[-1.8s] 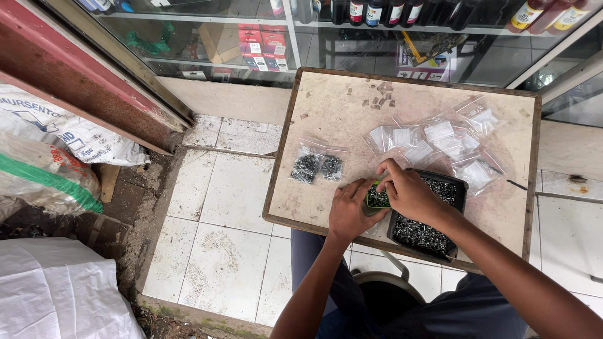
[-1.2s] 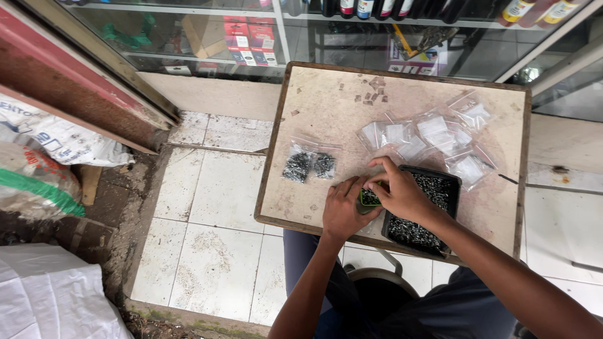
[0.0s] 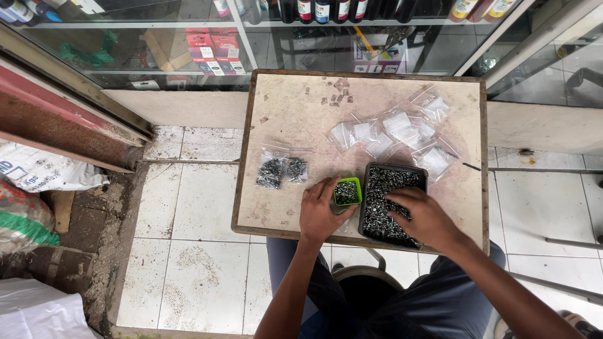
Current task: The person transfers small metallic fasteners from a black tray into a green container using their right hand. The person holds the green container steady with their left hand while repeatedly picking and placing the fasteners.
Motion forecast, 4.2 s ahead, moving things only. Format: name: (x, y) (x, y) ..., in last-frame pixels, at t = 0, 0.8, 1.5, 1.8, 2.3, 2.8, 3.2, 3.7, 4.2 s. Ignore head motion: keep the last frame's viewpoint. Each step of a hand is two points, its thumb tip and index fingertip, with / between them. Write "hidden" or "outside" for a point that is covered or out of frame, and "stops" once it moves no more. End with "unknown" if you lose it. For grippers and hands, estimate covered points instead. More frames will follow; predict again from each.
right hand: (392, 211)/(383, 197) (398, 198)/(393, 185) (394, 222)/(384, 204) (397, 219)/(385, 214) (390, 209)/(385, 206) (404, 194)/(404, 185) (412, 217)/(397, 198) (403, 207)/(395, 202) (396, 195)/(392, 186)

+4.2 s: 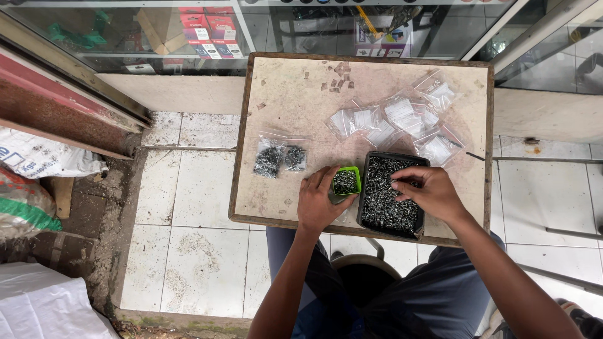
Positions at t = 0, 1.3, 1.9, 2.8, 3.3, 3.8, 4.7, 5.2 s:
handful of small metal fasteners: (396, 184) hidden hidden (399, 189) (399, 186) (384, 180) hidden hidden
right hand: (396, 187)/(393, 178) (405, 180)/(386, 174) (388, 196)/(384, 188) (401, 194)/(396, 186) (395, 179)/(390, 176) (384, 173)/(382, 183) (343, 176)/(339, 169) (347, 178)/(340, 174)

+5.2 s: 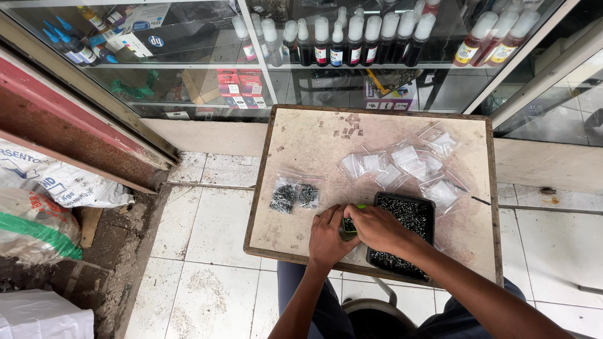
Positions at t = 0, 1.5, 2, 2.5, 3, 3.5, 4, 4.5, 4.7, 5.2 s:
right hand: (355, 216)/(349, 213) (360, 209)/(352, 204) (356, 200)/(348, 194) (349, 209)/(351, 205) (348, 212)/(353, 212) (363, 207)/(351, 200) (361, 209)/(349, 202) (361, 209)/(350, 206) stops

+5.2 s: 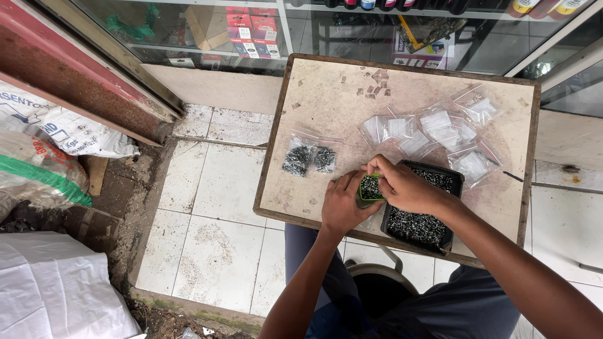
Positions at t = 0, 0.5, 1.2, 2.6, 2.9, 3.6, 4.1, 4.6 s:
handful of small metal fasteners: hidden hidden hidden hidden hidden (426, 188) (389, 183) (386, 184)
right hand: (382, 179)/(370, 173) (384, 183)/(371, 175) (380, 173)/(377, 167) (422, 218)/(414, 189) (421, 211)/(415, 207) (425, 178)/(421, 186) (383, 179)/(391, 196) (390, 186)/(385, 197)

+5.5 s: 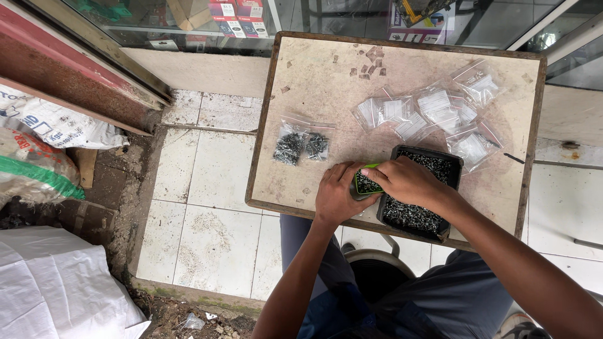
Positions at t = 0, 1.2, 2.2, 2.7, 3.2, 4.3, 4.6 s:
right hand: (364, 162)/(378, 185) (368, 162)/(377, 181) (374, 160)/(381, 181) (379, 170)/(376, 176) (379, 165)/(373, 164) (369, 174)/(373, 168) (386, 167)/(375, 161)

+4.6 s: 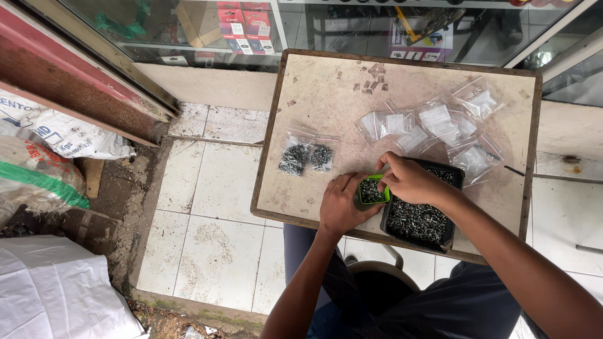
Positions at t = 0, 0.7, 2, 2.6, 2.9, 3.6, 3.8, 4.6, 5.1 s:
right hand: (388, 179)/(378, 173) (383, 183)/(373, 177) (380, 183)/(369, 173) (374, 183)/(370, 153) (386, 176)/(375, 156) (392, 181)/(380, 162) (393, 178)/(379, 160) (383, 183)/(366, 166) (390, 188)/(362, 175)

